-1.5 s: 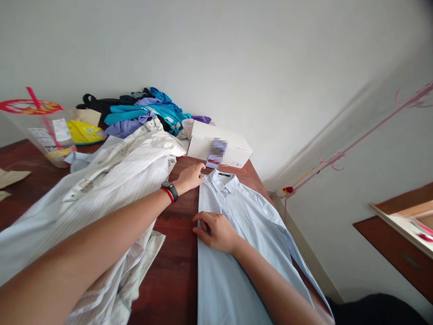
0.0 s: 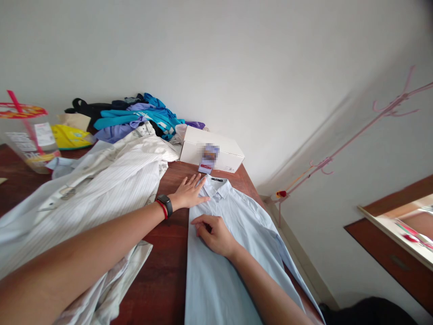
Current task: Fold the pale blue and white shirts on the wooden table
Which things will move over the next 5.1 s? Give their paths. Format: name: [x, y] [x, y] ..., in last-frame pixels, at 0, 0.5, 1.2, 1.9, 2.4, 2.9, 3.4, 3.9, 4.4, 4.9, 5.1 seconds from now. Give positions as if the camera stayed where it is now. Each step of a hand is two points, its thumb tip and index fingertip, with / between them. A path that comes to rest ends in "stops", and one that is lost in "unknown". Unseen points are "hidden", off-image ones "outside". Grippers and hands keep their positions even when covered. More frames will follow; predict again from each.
pale blue collared shirt: [230, 248] [231, 248] [232, 247] [245, 257] [240, 272] [236, 275] [236, 273] [236, 275] [245, 276] [243, 280] [242, 296]
left hand: [210, 199]/[206, 178] [204, 193]/[197, 174] [198, 176]/[202, 174] [216, 210]/[221, 192] [215, 209]/[220, 194] [217, 205]/[221, 195] [218, 203]/[222, 196] [217, 206]/[221, 195] [214, 199]/[215, 191] outside outside
right hand: [201, 229]/[190, 226] [200, 228]/[190, 226] [200, 227]/[191, 226] [202, 226]/[193, 226] [202, 226]/[192, 226] [201, 226]/[192, 227] [197, 221]/[195, 227] [200, 228]/[193, 229] [196, 255]/[195, 237] [213, 286]/[210, 255] [215, 280]/[214, 253]

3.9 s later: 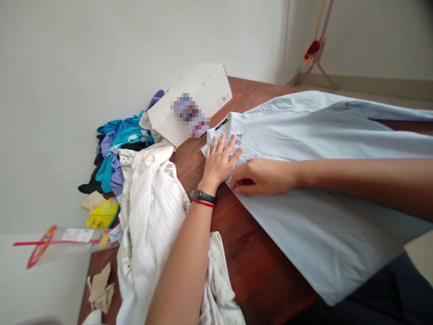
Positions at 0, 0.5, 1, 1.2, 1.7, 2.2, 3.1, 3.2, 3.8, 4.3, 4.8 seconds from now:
pale blue collared shirt: [318, 194] [330, 185] [333, 196] [344, 217] [336, 212] [344, 220] [316, 198] [315, 197] [300, 188] stops
left hand: [241, 151]/[237, 136] [231, 150]/[226, 141] outside/[317, 304] outside outside/[376, 309] outside unknown
right hand: [240, 189]/[236, 194] [258, 213]/[244, 199] [298, 226]/[272, 200] [297, 217]/[276, 194] [297, 207]/[279, 190] [298, 209]/[279, 192] [295, 179]/[278, 170] [294, 169]/[281, 164] [263, 153]/[258, 154] [259, 159]/[257, 157] [260, 152]/[268, 156]

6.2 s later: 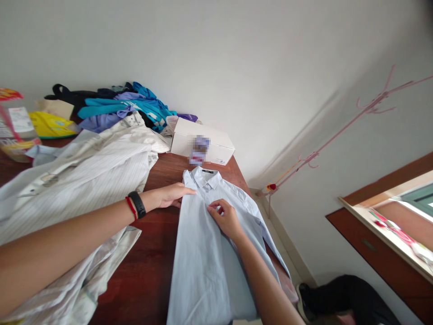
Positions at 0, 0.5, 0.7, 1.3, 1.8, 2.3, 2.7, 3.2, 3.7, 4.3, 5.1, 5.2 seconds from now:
right hand: [209, 208]/[209, 208] [209, 208]/[209, 209] [210, 207]/[209, 209] [212, 206]/[212, 211] [204, 216]/[201, 205] [200, 225]/[195, 210] [201, 221]/[198, 203] [209, 210]/[206, 206] [211, 210]/[210, 212] stops

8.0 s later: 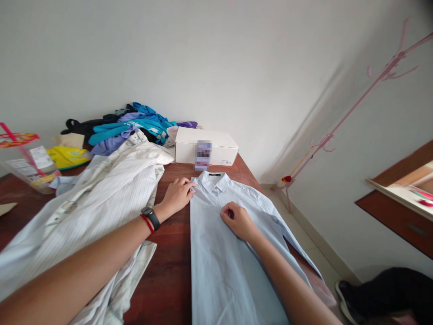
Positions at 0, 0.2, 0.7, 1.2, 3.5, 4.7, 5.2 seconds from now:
pale blue collared shirt: [231, 246] [231, 245] [231, 246] [232, 245] [202, 254] [202, 246] [198, 248]
left hand: [193, 191]/[194, 187] [193, 191]/[194, 187] [191, 188]/[190, 181] [191, 186]/[190, 182] [168, 180]/[164, 179] [200, 227]/[203, 206] [201, 228]/[203, 206]
right hand: [224, 215]/[223, 217] [223, 214]/[223, 216] [224, 214]/[223, 217] [226, 208]/[226, 213] [236, 231]/[235, 220] [266, 202]/[266, 199] [268, 178]/[266, 167]

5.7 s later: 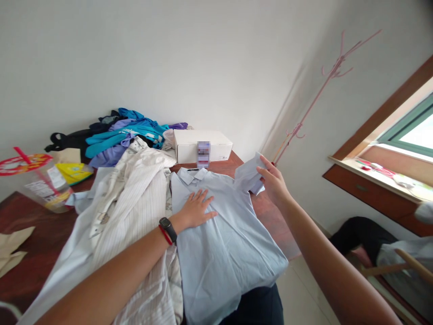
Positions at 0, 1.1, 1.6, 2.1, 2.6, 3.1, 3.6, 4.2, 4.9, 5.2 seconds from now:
pale blue collared shirt: [220, 230] [221, 240] [208, 246] [209, 246] [209, 240] [210, 233] [209, 234] [209, 235] stops
left hand: [217, 214]/[213, 198] [217, 213]/[213, 197] [218, 202]/[217, 204] [228, 231]/[231, 205] [238, 259]/[241, 246] [239, 269]/[237, 270] [227, 311]/[235, 299] outside/[242, 313] [216, 218]/[217, 207] [209, 204]/[214, 199]
right hand: [257, 167]/[259, 155] [266, 252]/[264, 252] [221, 280]/[219, 268] [233, 237]/[231, 242] [248, 203]/[246, 194] [243, 184]/[242, 177] [218, 182]/[218, 170] [206, 192]/[206, 176] [236, 177]/[236, 162] [213, 182]/[215, 164]

